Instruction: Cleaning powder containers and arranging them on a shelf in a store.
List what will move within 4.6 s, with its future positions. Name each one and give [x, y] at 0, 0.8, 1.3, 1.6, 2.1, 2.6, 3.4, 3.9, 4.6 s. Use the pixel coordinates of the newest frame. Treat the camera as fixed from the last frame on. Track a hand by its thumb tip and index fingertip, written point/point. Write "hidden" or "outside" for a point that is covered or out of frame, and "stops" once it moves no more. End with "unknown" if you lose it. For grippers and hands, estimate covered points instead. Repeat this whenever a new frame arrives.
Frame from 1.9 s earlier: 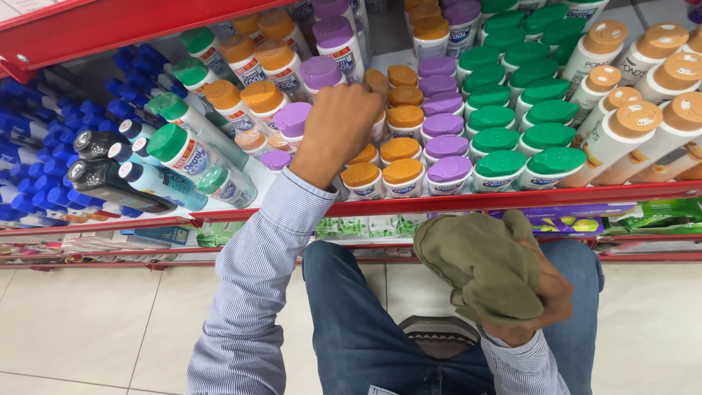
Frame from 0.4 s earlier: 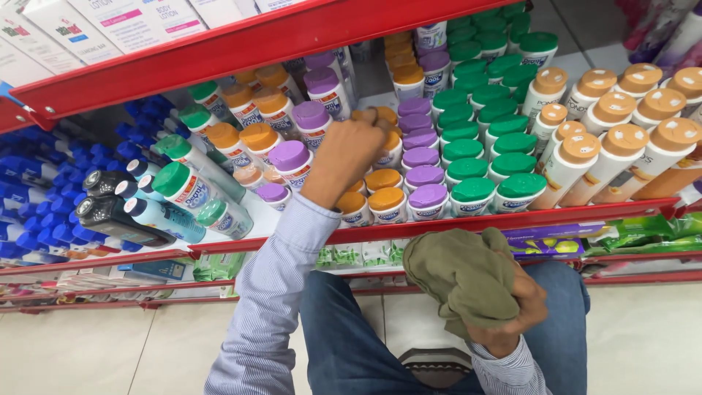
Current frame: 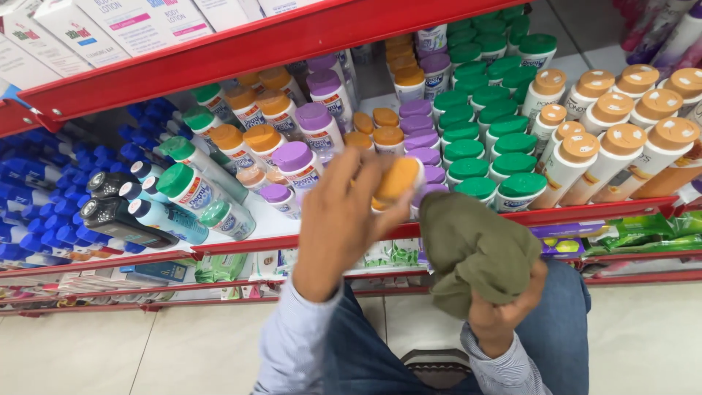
olive green cloth: [474, 252] [482, 253] [505, 257] [496, 245] [507, 255] [513, 253] [464, 257] [511, 259] [494, 254]
small white powder container with orange cap: [397, 184] [441, 255] [463, 262] [455, 250] [461, 269] [465, 270] [424, 267] [370, 192] [384, 146]
left hand: [412, 196]/[395, 163] [442, 263]/[422, 244] [451, 299]/[446, 236] [434, 267]/[431, 242] [462, 314]/[457, 242] [468, 305]/[454, 230] [417, 279]/[420, 231] [381, 205]/[360, 176] [386, 156]/[383, 123]
right hand: [470, 274]/[505, 249] [469, 267]/[492, 246] [481, 279]/[507, 256] [458, 276]/[498, 248] [449, 280]/[479, 237] [453, 282]/[481, 246] [439, 298]/[462, 293] [508, 259]/[573, 260] [488, 256]/[537, 247]

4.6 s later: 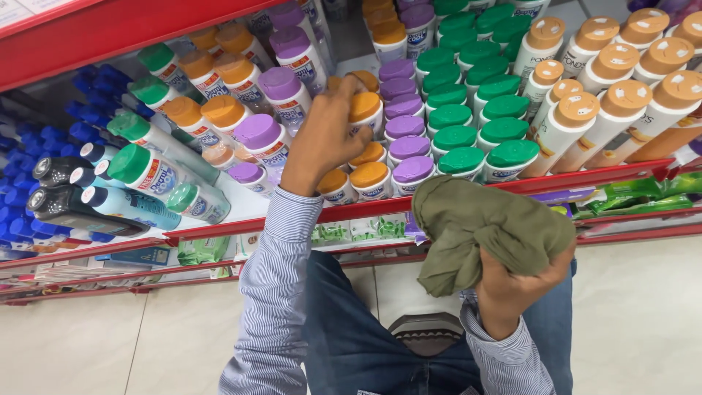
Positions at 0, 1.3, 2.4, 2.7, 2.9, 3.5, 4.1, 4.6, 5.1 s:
olive green cloth: [485, 230] [487, 231] [489, 231] [489, 232] [489, 231] [489, 215] [486, 229] [479, 224] [459, 215]
small white powder container with orange cap: [364, 113] [367, 130] stops
small white powder container with orange cap: [370, 110] [370, 110] [373, 106] [373, 107] [372, 99] [390, 148] [439, 210] [432, 234] [431, 225]
left hand: [367, 125]/[361, 87] [360, 111]/[368, 86] [360, 110]/[360, 90] [361, 111]/[361, 92] [360, 104]/[358, 83] [387, 163]/[363, 123] [436, 232]/[407, 196] [422, 244]/[423, 208] [408, 238]/[428, 192]
right hand: [479, 232]/[531, 221] [481, 235]/[533, 219] [483, 235]/[533, 220] [483, 236]/[536, 220] [483, 236]/[536, 220] [467, 240]/[507, 220] [435, 237]/[494, 212] [443, 239]/[469, 204] [390, 229]/[439, 170]

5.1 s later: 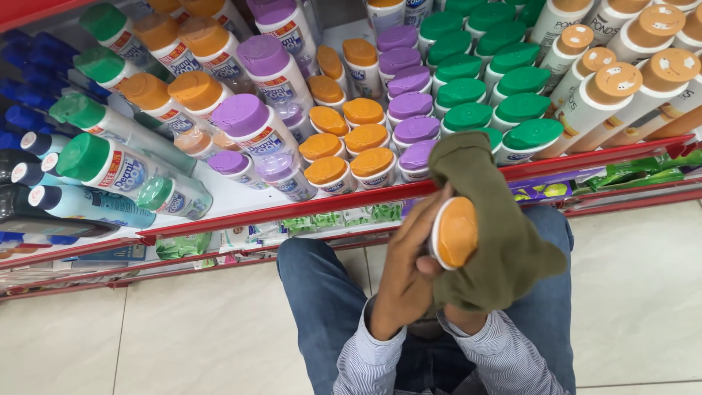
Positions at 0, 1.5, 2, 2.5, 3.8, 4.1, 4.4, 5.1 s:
olive green cloth: [496, 230] [471, 218] [492, 244] [509, 236] [509, 235] [507, 240] [521, 229] [519, 225]
small white powder container with orange cap: [452, 233] [425, 234] [366, 219] [377, 51] [375, 91] stops
small white powder container with orange cap: [363, 66] [363, 66] [363, 66] hidden [360, 52] [366, 41] [398, 60] [469, 197]
left hand: [430, 254]/[445, 192] [433, 250]/[418, 190] [408, 229]/[366, 190] [387, 63]/[367, 18] [347, 43]/[360, 27] [348, 51]/[355, 22] [379, 90]/[388, 38] [461, 225]/[441, 184]
right hand: [412, 248]/[467, 173] [440, 259]/[474, 231] [494, 245]/[538, 230] [508, 233]/[552, 215] [507, 234]/[552, 222] [508, 236]/[552, 221] [514, 249]/[576, 217] [481, 223]/[509, 203]

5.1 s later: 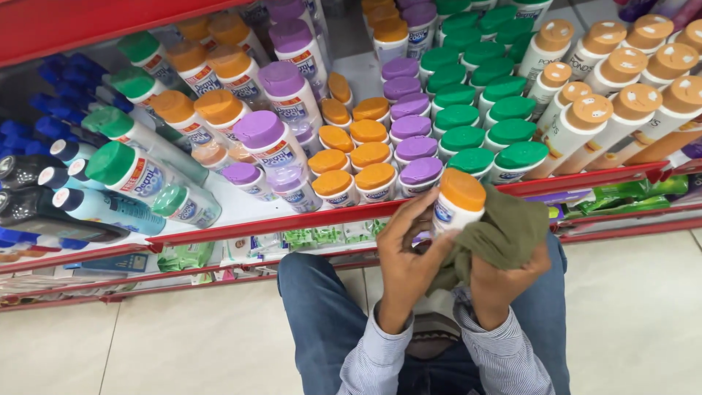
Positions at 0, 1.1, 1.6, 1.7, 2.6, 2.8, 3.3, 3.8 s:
olive green cloth: [502, 230] [485, 224] [490, 230] [491, 229] [482, 218] [480, 219] [440, 230] [451, 232]
small white powder container with orange cap: [457, 204] [423, 232] [436, 231] [437, 224] [442, 237] [436, 234] [386, 231] [404, 234]
left hand: [451, 230]/[432, 192] [425, 244]/[422, 213] [438, 242]/[437, 212] [441, 239]/[429, 206] [478, 267]/[449, 208] [478, 272]/[445, 207] [419, 248]/[406, 215] [417, 257]/[400, 200]
right hand: [469, 229]/[494, 211] [468, 235]/[469, 216] [479, 224]/[485, 209] [486, 222]/[495, 201] [453, 246]/[464, 205] [469, 246]/[465, 203] [460, 246]/[444, 206] [414, 253]/[427, 210]

